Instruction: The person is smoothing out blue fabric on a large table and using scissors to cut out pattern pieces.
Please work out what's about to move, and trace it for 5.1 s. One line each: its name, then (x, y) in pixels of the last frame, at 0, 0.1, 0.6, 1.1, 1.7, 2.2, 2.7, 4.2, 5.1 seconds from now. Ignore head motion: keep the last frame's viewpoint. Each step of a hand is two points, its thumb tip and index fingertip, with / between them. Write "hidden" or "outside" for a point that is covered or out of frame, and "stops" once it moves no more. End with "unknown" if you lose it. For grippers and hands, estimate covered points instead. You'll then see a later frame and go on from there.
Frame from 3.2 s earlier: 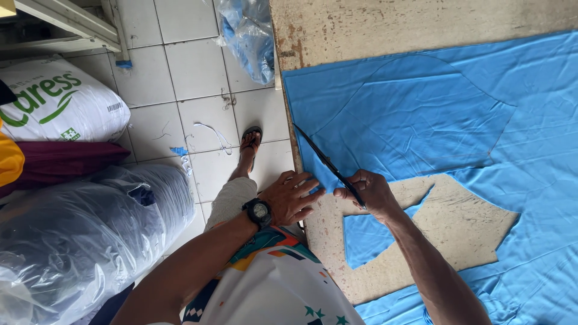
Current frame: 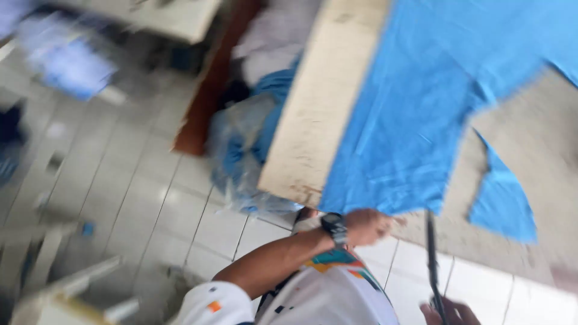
black fabric scissors: (433, 271) (417, 280) (379, 271) (381, 248) (384, 241) (386, 225) (388, 214) (365, 177) (358, 164)
large blue fabric sheet: (429, 95) (429, 95) (429, 95) (429, 95) (429, 95) (429, 95) (429, 95) (396, 104) (403, 90)
left hand: (382, 229)/(405, 225) (390, 222)/(379, 220) (362, 217)/(359, 216) (356, 213)/(366, 211) (358, 214)/(367, 210) (359, 214)/(364, 209) (360, 217)/(364, 209) (360, 212)/(360, 209) (342, 121)/(342, 126)
right hand: (424, 311)/(430, 302) (404, 304)/(417, 298) (372, 294)/(375, 296) (374, 265)/(380, 263) (379, 258)/(383, 260) (384, 246)/(392, 249) (386, 239)/(397, 240) (360, 194)/(372, 200) (356, 170)/(355, 189)

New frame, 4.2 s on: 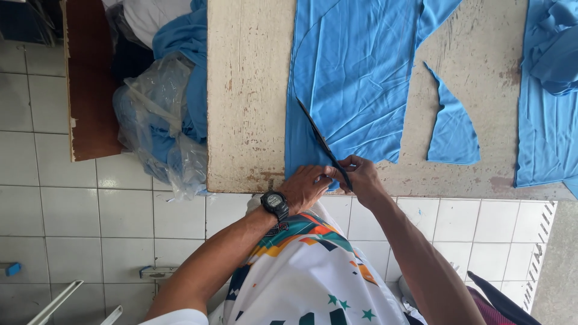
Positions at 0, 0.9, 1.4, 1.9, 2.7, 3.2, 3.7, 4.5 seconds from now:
black fabric scissors: (325, 147) (316, 139) (315, 133) (310, 131) (296, 115) (290, 109) (290, 94) (290, 85)
large blue fabric sheet: (354, 72) (354, 58) (354, 52) (354, 52) (349, 55) (347, 57) (351, 54) (353, 49)
left hand: (328, 185)/(328, 182) (285, 90)/(286, 94) (296, 100)/(293, 106) (294, 101)/(291, 108) (291, 102)/(286, 109) (284, 104)/(279, 110) (283, 106)/(276, 113) (282, 104)/(275, 113)
right hand: (325, 169)/(337, 169) (317, 149)/(319, 166) (315, 149)/(320, 158) (307, 150)/(315, 156) (287, 131)/(295, 142) (278, 119)/(288, 133) (275, 98)/(284, 117) (279, 88)/(284, 108)

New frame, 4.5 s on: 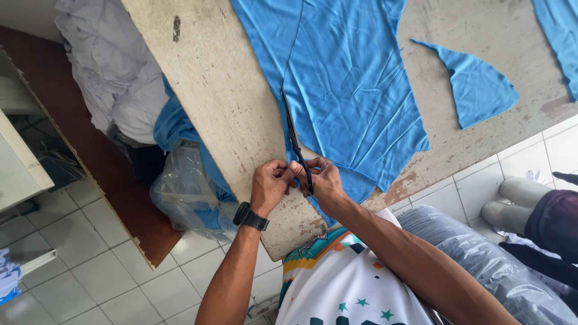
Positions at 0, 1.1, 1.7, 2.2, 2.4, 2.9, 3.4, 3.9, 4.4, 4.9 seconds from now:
black fabric scissors: (296, 147) (505, 23) outside outside outside outside outside outside outside outside
large blue fabric sheet: (336, 81) outside outside outside outside outside outside outside outside outside
left hand: (297, 164)/(294, 172) (384, 16)/(395, 17) outside outside outside outside outside outside (404, 76)/(359, 79) (403, 104)/(358, 100)
right hand: (289, 160)/(301, 167) (530, 56)/(524, 45) outside outside outside outside outside outside outside outside

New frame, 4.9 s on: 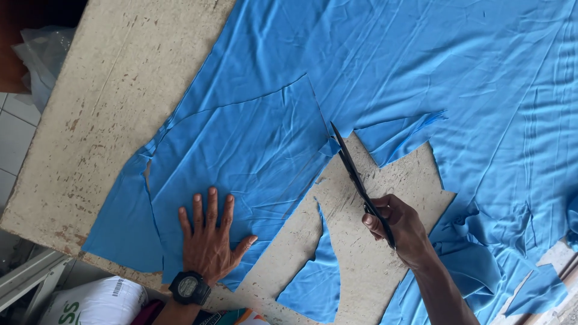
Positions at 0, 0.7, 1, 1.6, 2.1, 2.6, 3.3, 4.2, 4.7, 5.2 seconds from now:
black fabric scissors: (359, 185) (349, 171) (338, 155) (349, 187) (343, 168) (340, 151) (336, 139) (361, 280) (119, 259) (121, 206)
large blue fabric sheet: (339, 104) (357, 81) (357, 81) (357, 81) (357, 81) (357, 81) (357, 81) (271, 158) (111, 179) (226, 139)
left hand: (256, 238)/(229, 196) (337, 208)/(336, 173) (404, 208)/(419, 174) (401, 159)/(411, 104) (406, 139)/(407, 79) (408, 118)/(408, 58) (400, 104)/(396, 41) (97, 193)/(91, 187) (36, 144)/(33, 131) (103, 119)/(101, 114)
right hand: (363, 217)/(369, 211) (348, 203)/(354, 191) (346, 204)/(355, 201) (337, 199)/(352, 200) (331, 179)/(341, 179) (329, 160)/(340, 160) (325, 147)/(340, 150) outside/(366, 307) (85, 299)/(122, 288) (92, 226)/(107, 233)

